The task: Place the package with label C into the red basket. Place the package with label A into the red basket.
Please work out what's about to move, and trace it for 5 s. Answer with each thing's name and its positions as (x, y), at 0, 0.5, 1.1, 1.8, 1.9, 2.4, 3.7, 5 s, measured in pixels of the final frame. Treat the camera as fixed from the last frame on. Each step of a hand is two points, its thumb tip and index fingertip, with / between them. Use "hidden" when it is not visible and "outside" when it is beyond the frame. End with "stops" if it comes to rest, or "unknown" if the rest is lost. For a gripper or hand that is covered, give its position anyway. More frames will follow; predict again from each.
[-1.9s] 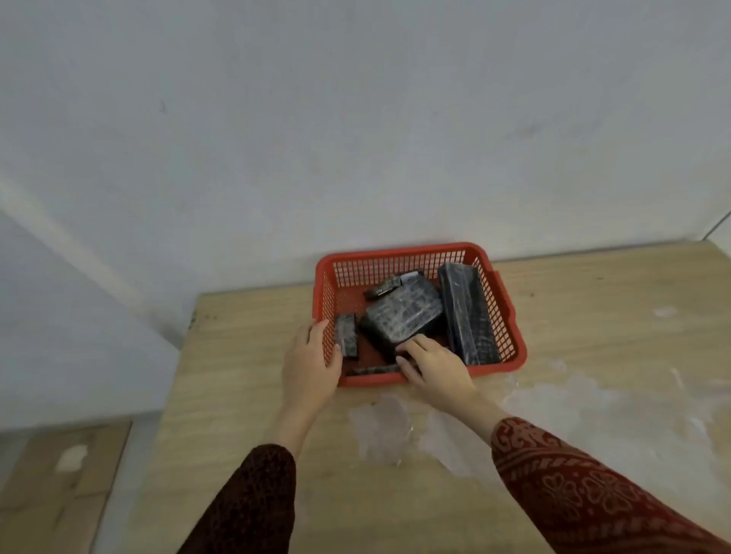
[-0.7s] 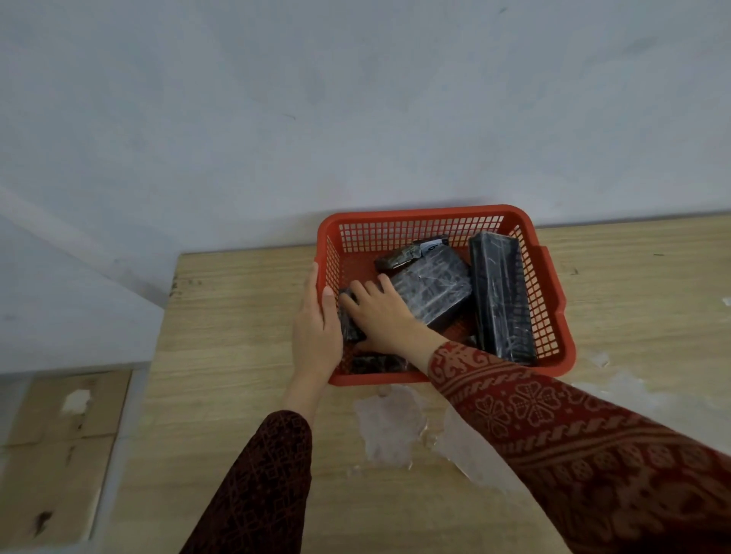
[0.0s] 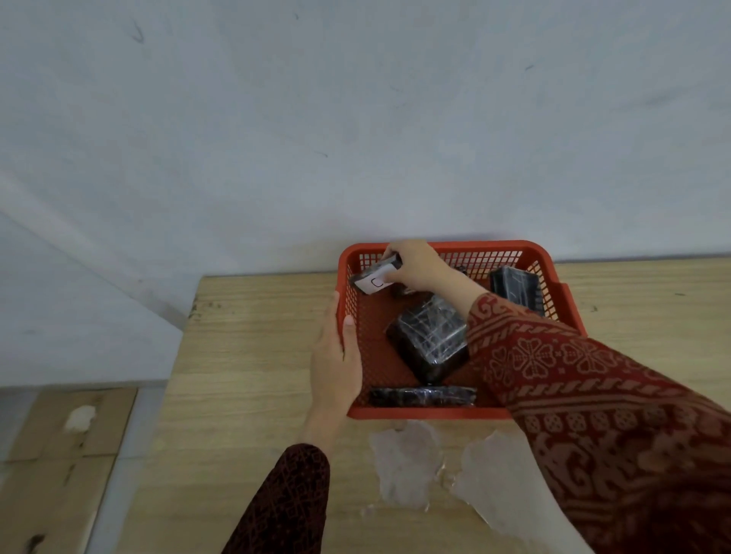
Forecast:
small black package labeled C: (377, 275) (382, 282) (388, 286) stops
small dark olive package labeled C: hidden hidden (437, 264) (386, 309) (389, 310) (390, 312) (386, 317) (386, 317)
large boxy black package labeled A: (431, 337) (431, 337) (431, 337) (431, 337) (431, 337) (431, 337) (456, 331) outside
left hand: (347, 317)/(337, 291) (348, 317)/(336, 290) (348, 318)/(336, 291) (347, 318)/(340, 289) (345, 318)/(340, 288) (347, 321)/(338, 289) (349, 325)/(342, 293) (396, 432)/(392, 398)
right hand: (383, 278)/(390, 269) (375, 287)/(404, 262) (439, 261)/(452, 255) (388, 298)/(401, 298) (390, 298)/(406, 299) (391, 300)/(406, 300) (412, 384)/(423, 310) outside/(675, 513)

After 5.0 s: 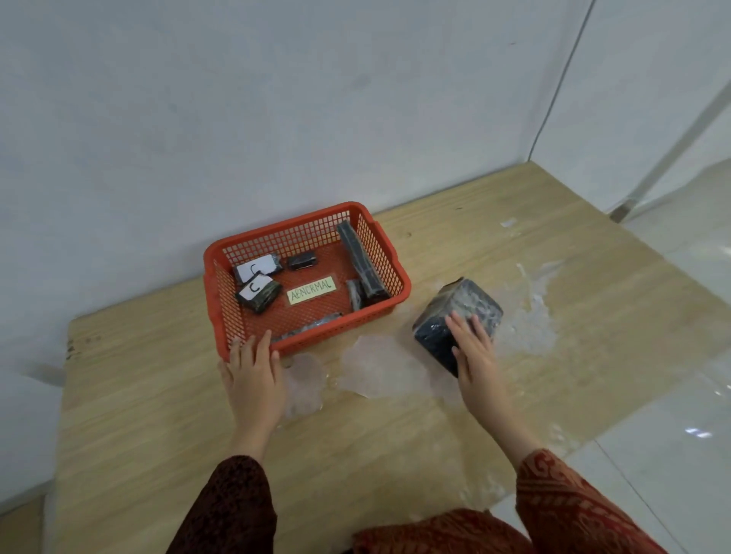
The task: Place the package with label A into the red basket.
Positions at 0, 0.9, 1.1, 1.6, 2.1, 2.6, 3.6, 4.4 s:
large boxy black package labeled A: (458, 323) (437, 316) stops
tiny black package labeled A: (302, 260) (302, 260) (302, 260) (302, 260) (302, 260) (297, 257) (254, 311) (254, 311)
small narrow black package labeled A: (354, 294) (354, 294) (354, 294) (354, 294) (354, 294) (354, 294) hidden (294, 301)
left hand: (271, 354)/(264, 335) (218, 311)/(205, 283) stops
right hand: (458, 354)/(445, 321) (278, 297)/(251, 281) (268, 302)/(257, 284) (264, 303)/(258, 266) (257, 280)/(256, 254) (298, 265)/(296, 259) (330, 297)/(319, 285) (298, 307)/(289, 299)

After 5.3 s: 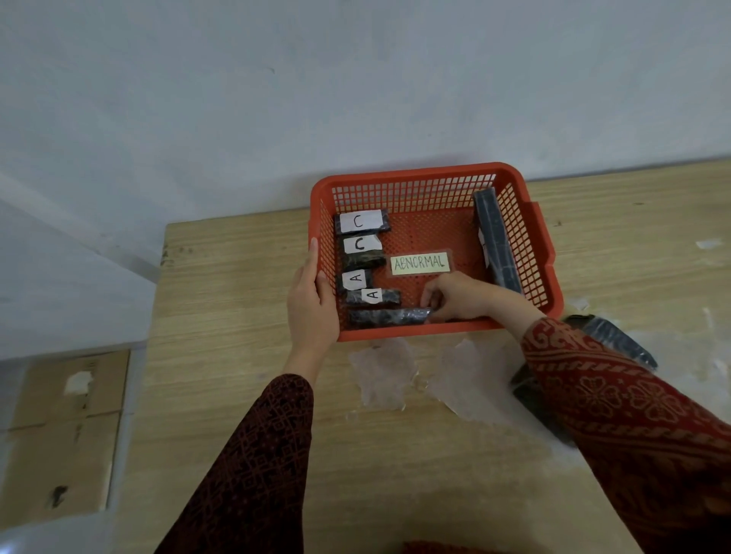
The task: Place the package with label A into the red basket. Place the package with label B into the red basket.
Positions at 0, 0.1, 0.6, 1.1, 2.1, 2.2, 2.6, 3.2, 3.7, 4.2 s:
long flat black package labeled A: (496, 242) (496, 242) (496, 242) (496, 242) (503, 243) (507, 241) (485, 252) (455, 288) (449, 219) (443, 218)
left hand: (321, 273)/(314, 237) (321, 273)/(314, 237) (321, 273)/(313, 238) (323, 273)/(317, 239) (480, 215)/(497, 207) (474, 210)/(490, 198) (436, 250)/(428, 236) (397, 282)/(366, 282) (415, 234)/(398, 217) (414, 238)/(402, 211)
right hand: (425, 323)/(421, 312) (422, 314)/(416, 309) (413, 320)/(413, 315) (422, 302)/(416, 303) (510, 285)/(521, 239) (514, 277)/(517, 234) (525, 230)/(538, 201) (513, 238)/(521, 237) (490, 228)/(512, 201) (471, 242)/(489, 213)

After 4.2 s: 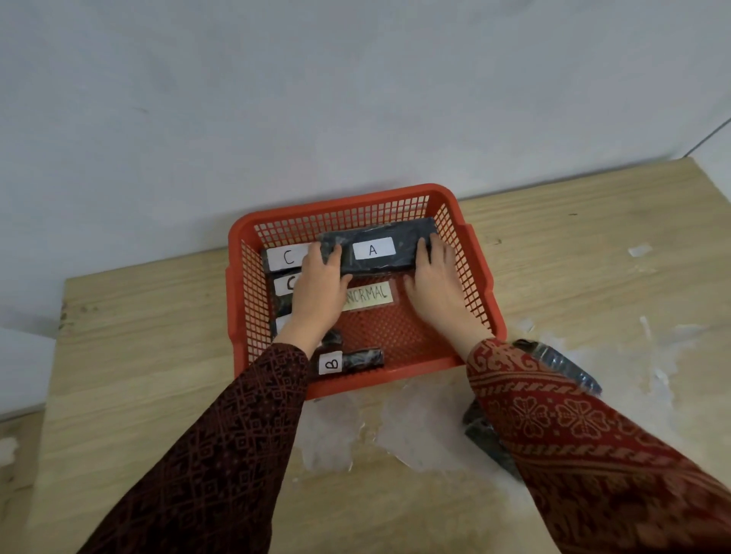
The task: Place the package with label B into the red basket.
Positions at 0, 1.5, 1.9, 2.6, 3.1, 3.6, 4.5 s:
large boxy black package labeled A: (531, 400) (613, 412) (467, 404) (396, 290) (396, 298) (407, 302) (402, 293)
left hand: (349, 272)/(334, 243) (510, 439)/(496, 395) (399, 421)/(378, 377) (362, 322)/(335, 291) (361, 325)/(336, 294) (356, 325)/(350, 297) (323, 363)/(320, 345)
right hand: (410, 271)/(426, 238) outside/(647, 402) (562, 410)/(526, 379) (426, 314)/(439, 276) (419, 326)/(431, 291) (397, 336)/(402, 281) (397, 330)/(392, 274)

